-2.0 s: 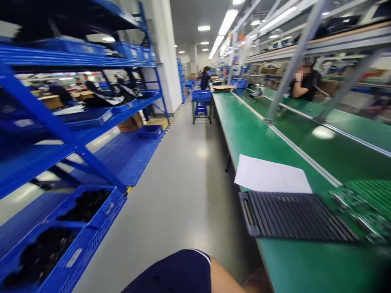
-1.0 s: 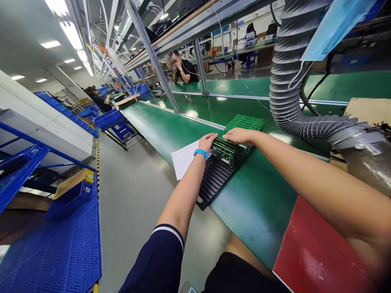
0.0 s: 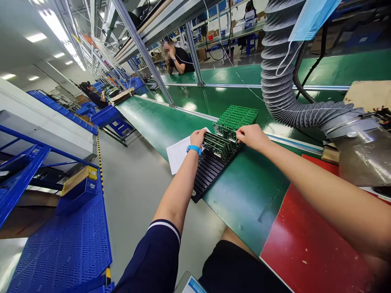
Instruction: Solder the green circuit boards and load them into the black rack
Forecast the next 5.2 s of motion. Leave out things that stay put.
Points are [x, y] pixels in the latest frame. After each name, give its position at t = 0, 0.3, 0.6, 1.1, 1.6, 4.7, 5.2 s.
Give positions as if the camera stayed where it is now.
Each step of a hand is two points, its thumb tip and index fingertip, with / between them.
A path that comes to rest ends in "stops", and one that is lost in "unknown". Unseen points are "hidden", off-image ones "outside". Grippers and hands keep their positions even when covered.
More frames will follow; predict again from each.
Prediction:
left hand: [204, 128]/[204, 131] [203, 128]/[204, 131] [203, 127]/[204, 131] [204, 126]/[205, 130] [209, 125]/[207, 130] [202, 122]/[213, 134] [192, 144]/[200, 142]
right hand: [239, 133]/[237, 141] [237, 135]/[236, 141] [232, 139]/[234, 147] [232, 140]/[230, 145] [238, 139]/[235, 145] [209, 158]/[240, 145] unknown

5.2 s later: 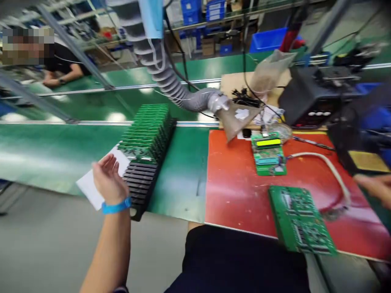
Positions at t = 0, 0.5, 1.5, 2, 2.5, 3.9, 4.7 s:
probe with white-wrapped cable: [333, 213] [335, 209] [340, 200] [335, 199] [337, 199] [337, 201] [367, 233]
left hand: [98, 162]/[114, 155] [297, 275]/[296, 227] [301, 264]/[296, 229] [300, 264]/[295, 229] [303, 268]/[291, 220] [303, 247]/[295, 216] [301, 262]/[298, 225]

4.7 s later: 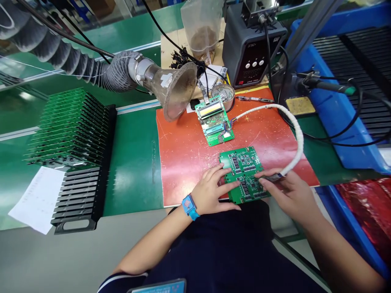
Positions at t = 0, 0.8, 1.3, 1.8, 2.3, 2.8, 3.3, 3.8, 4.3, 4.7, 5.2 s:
left hand: [241, 213]/[239, 184] [242, 214]/[239, 183] [245, 218]/[238, 175] [263, 213]/[249, 160] [262, 213]/[246, 159] [262, 211]/[246, 158] [257, 208]/[246, 159] unknown

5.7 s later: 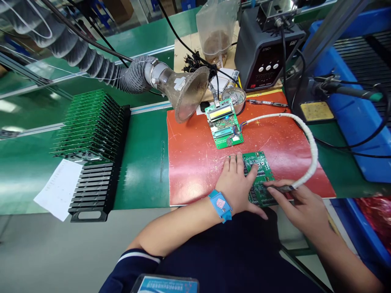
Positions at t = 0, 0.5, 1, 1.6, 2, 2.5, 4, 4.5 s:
probe with white-wrapped cable: [285, 188] [285, 188] [285, 188] [285, 188] [285, 189] [286, 190] [292, 191] [300, 188]
right hand: [272, 189]/[270, 184] [272, 190]/[270, 185] [272, 190]/[271, 185] [272, 190]/[270, 185] [271, 190]/[270, 185] [272, 190]/[270, 186] [274, 192]/[278, 190] [279, 187]/[285, 184]

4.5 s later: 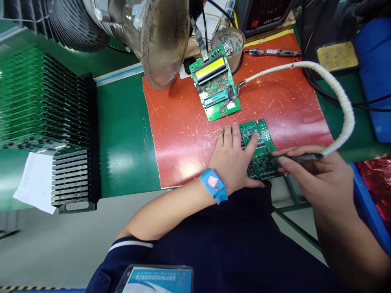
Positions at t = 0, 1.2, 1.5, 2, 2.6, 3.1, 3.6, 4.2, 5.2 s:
probe with white-wrapped cable: [307, 157] [278, 125] [274, 127] [275, 127] [275, 128] [276, 128] [276, 129] [285, 127] [290, 160]
left hand: [262, 187]/[256, 133] [253, 186]/[254, 170] [254, 186]/[254, 170] [254, 185]/[251, 165] [257, 185]/[250, 177] [256, 186]/[251, 175] [246, 154]/[244, 149] [257, 167]/[246, 148] [254, 187]/[249, 152]
right hand: [281, 159]/[289, 154] [262, 130]/[263, 124] [259, 131]/[260, 127] [259, 132]/[261, 128] [260, 132]/[261, 128] [260, 132]/[261, 129] [259, 133]/[260, 129] [267, 135]/[269, 129] [272, 160]/[272, 157]

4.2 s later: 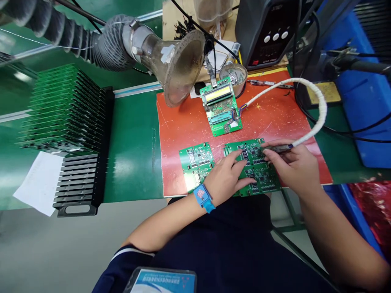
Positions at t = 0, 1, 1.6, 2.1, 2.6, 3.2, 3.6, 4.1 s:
probe with white-wrapped cable: [282, 148] [287, 178] [288, 177] [287, 178] [288, 178] [288, 178] [302, 158] [274, 144]
green circuit board panel: [254, 168] [254, 168] [254, 168] [254, 168] [254, 168] [254, 168] [248, 170] [202, 167]
left hand: [257, 183]/[247, 164] [254, 202]/[250, 168] [254, 199]/[250, 168] [260, 214]/[251, 166] [268, 206]/[257, 153] [269, 206]/[255, 152] [251, 205]/[252, 153] [203, 200]/[200, 153]
right hand: [267, 154]/[268, 149] [271, 177]/[271, 174] [271, 179]/[271, 174] [273, 180]/[272, 176] [273, 180]/[272, 176] [273, 180]/[272, 177] [281, 158]/[283, 154] [260, 147]/[261, 142]

